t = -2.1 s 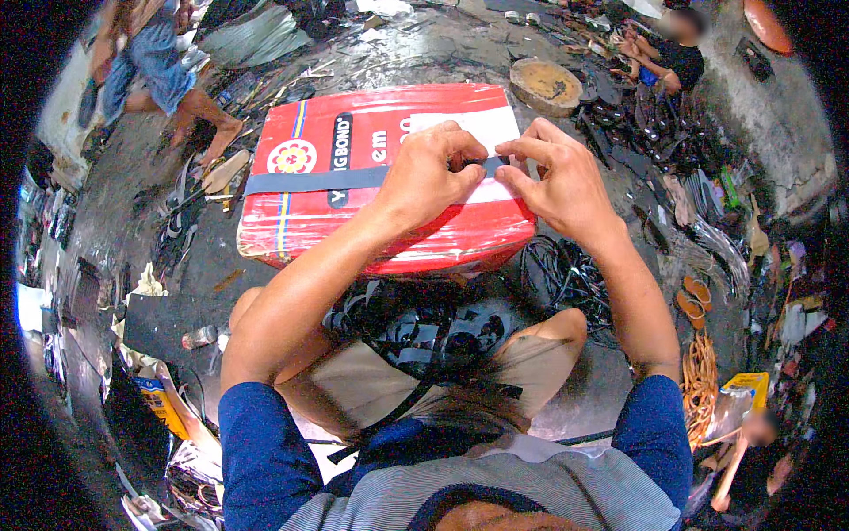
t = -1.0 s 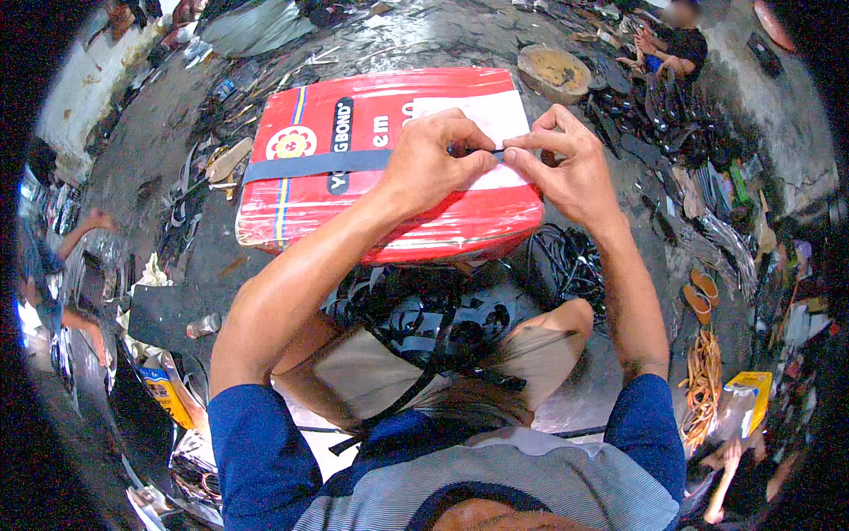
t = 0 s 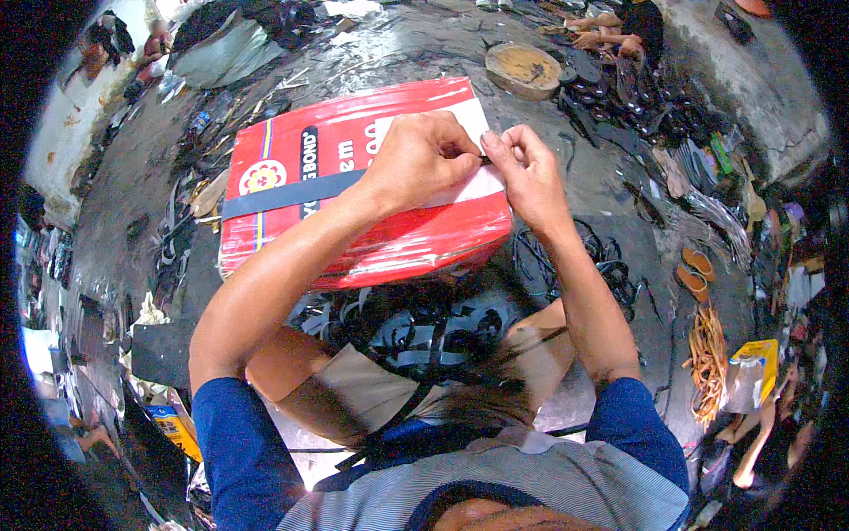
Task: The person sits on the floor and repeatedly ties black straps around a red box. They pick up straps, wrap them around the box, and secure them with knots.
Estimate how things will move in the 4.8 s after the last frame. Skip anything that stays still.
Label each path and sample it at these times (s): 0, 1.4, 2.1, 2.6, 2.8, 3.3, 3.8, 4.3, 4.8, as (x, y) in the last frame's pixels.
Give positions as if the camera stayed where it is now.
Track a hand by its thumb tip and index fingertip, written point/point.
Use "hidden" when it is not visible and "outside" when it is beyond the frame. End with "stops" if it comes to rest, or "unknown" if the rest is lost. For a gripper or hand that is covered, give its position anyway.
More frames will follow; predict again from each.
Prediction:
black strap with grey backing: (348, 183) (481, 164) (519, 209) (564, 214) (602, 254) hidden hidden hidden hidden
black strap with grey backing: hidden hidden hidden hidden hidden hidden (406, 273) (353, 164) (342, 182)
left hand: (472, 158)/(466, 156) (476, 154)/(477, 153) (457, 164)/(468, 151) (474, 165)/(492, 143) (485, 175)/(495, 141) (466, 327)/(486, 280) (280, 272)/(281, 274) (228, 158)/(220, 133) (451, 164)/(450, 155)
right hand: (480, 144)/(496, 152) (483, 246)/(487, 249) (530, 253)/(534, 256) (603, 244)/(608, 246) (619, 258)/(626, 258) (450, 364)/(444, 356) (499, 270)/(508, 268) (475, 162)/(475, 154) (471, 163)/(477, 151)

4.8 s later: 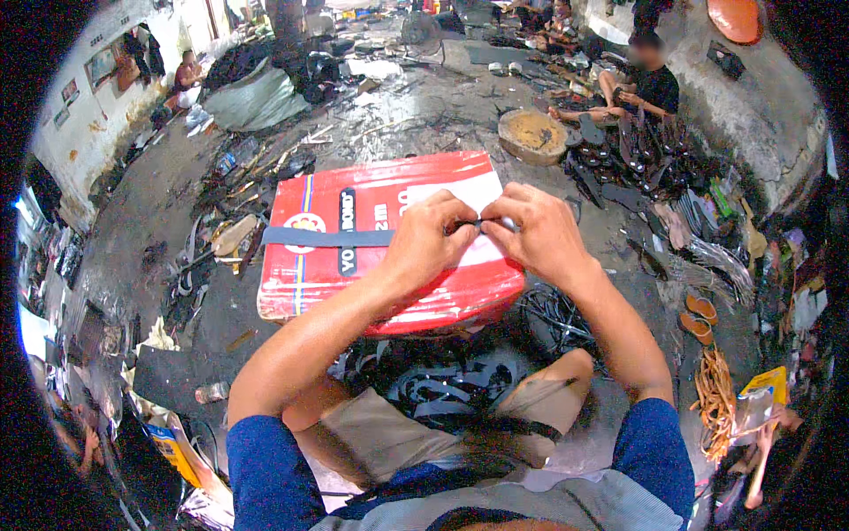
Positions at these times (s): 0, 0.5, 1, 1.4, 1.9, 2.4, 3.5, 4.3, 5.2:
black strap with grey backing: (375, 239) (372, 239) (375, 240) (380, 240) (394, 240) (487, 230) (520, 257) hidden hidden
black strap with grey backing: hidden hidden hidden hidden hidden hidden hidden (502, 357) (493, 323)
left hand: (472, 228)/(471, 220) (473, 237)/(472, 226) (472, 223)/(465, 224) (491, 223)/(485, 223) (500, 222)/(494, 226) (488, 222)/(490, 220) (476, 228)/(496, 213) (509, 340)/(526, 301) (482, 390)/(482, 310)
right hand: (489, 228)/(494, 217) (493, 234)/(494, 219) (487, 225)/(492, 217) (498, 215)/(511, 222) (514, 178)/(517, 196) (495, 262)/(496, 270) (569, 302)/(573, 306) (511, 359)/(513, 353) (530, 237)/(526, 217)

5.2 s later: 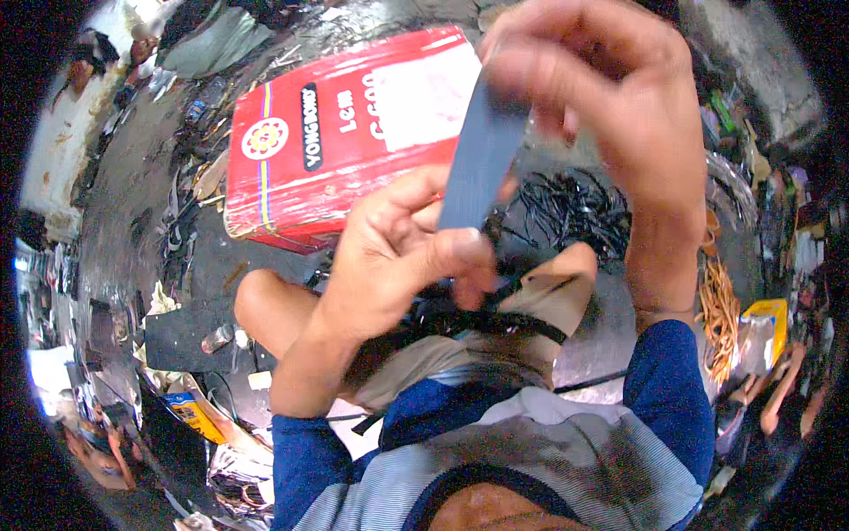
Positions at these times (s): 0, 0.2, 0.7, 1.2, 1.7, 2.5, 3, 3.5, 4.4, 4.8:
black strap with grey backing: (475, 179) (375, 104) (402, 109) (341, 129) (339, 124) (352, 123) (371, 118) (356, 136) (497, 145) (589, 204)
left hand: (470, 267)/(464, 173) (280, 220)/(280, 200) (378, 88)/(371, 61) (449, 108)/(443, 97) (454, 107)/(450, 98) (469, 93)/(467, 90) (486, 87)/(482, 87) (474, 91)/(474, 92) (468, 99)/(487, 88) (463, 84)/(488, 77)
right hand: (508, 65)/(502, 50) (509, 6)/(503, 8) (465, 91)/(461, 69) (476, 101)/(479, 93) (480, 103)/(480, 92) (488, 78)/(498, 93) (524, 64)/(511, 91) (492, 81)/(496, 89) (538, 201)/(544, 201) (607, 202)/(616, 200)

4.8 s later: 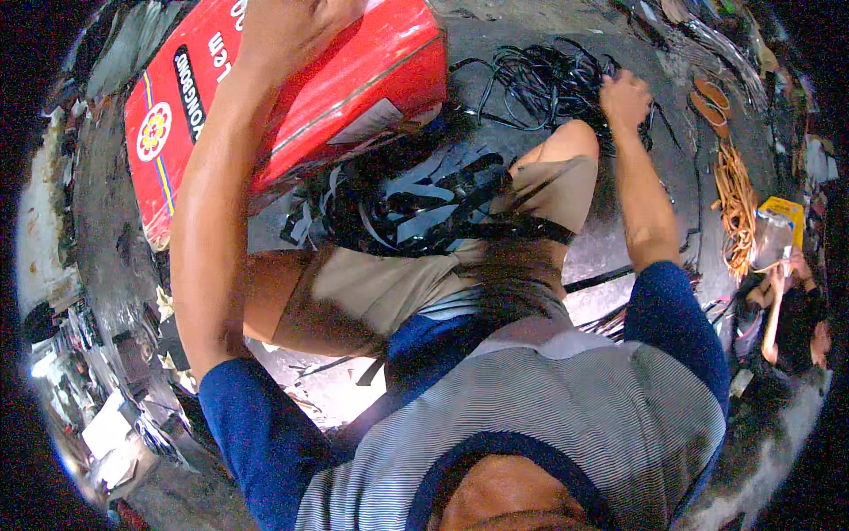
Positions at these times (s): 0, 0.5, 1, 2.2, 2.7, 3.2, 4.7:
black strap with grey backing: hidden hidden (372, 99) (232, 78) (236, 77) (239, 66) outside
left hand: outside (435, 170)/(455, 115) (244, 243)/(239, 256) (356, 2)/outside outside outside outside
right hand: (605, 79)/(617, 78) (452, 180)/(445, 169) (543, 15)/(533, 9) outside outside outside (478, 101)/(485, 105)

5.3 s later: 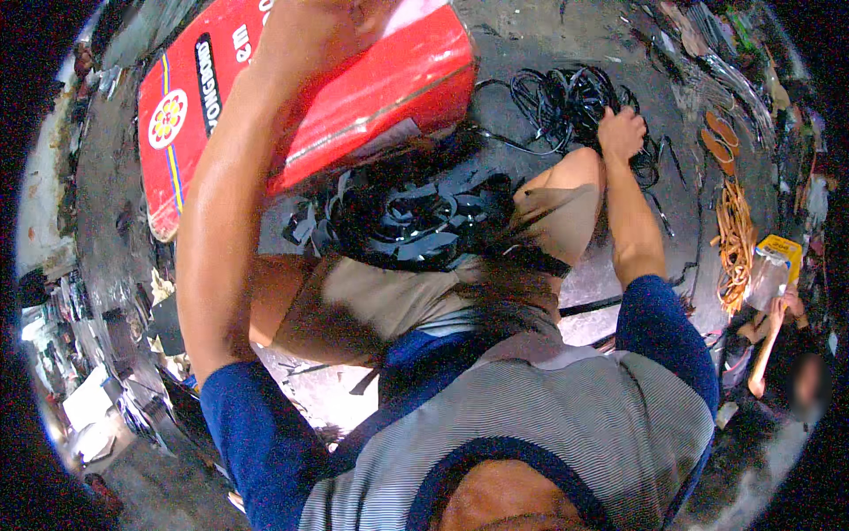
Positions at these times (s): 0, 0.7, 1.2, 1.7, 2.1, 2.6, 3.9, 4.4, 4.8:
black strap with grey backing: hidden hidden (467, 214) (458, 246) (538, 194) (283, 73) (244, 77) (246, 74) (253, 71)
left hand: outside (471, 210)/(476, 179) (447, 213)/(458, 195) (459, 271)/(443, 134) (473, 227)/(466, 210) (237, 254)/(238, 236) (394, 11)/outside (396, 6)/outside outside
right hand: (601, 107)/(613, 109) (471, 195)/(465, 190) (533, 179)/(548, 155) (536, 237)/(524, 208) (623, 71)/(656, 53) outside outside outside outside

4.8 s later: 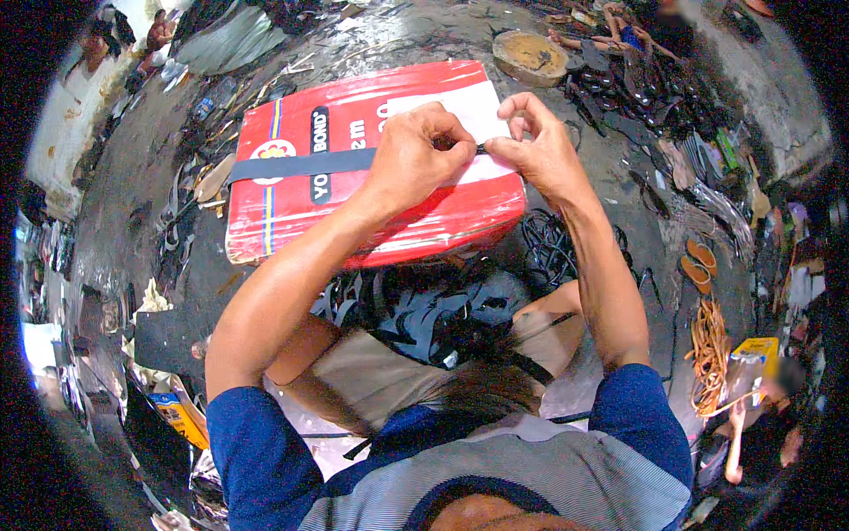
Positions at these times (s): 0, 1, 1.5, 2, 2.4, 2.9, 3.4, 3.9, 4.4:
black strap with grey backing: (356, 159) (366, 158) (479, 141) (485, 165) (520, 185) (566, 245) hidden hidden hidden
black strap with grey backing: hidden hidden hidden hidden hidden hidden (466, 350) (333, 161) (346, 157)
left hand: (468, 145)/(464, 143) (491, 135)/(491, 135) (476, 133)/(477, 134) (482, 130)/(489, 125) (478, 132)/(494, 120) (485, 132)/(507, 123) (490, 360)/(478, 266) (186, 204)/(189, 211) (468, 140)/(462, 125)
right hand: (490, 145)/(497, 121) (491, 86)/(506, 107) (479, 209)/(481, 217) (493, 249)/(497, 253) (554, 245)/(559, 249) (576, 246)/(588, 248) (476, 337)/(471, 319) (502, 134)/(501, 139) (476, 136)/(483, 120)

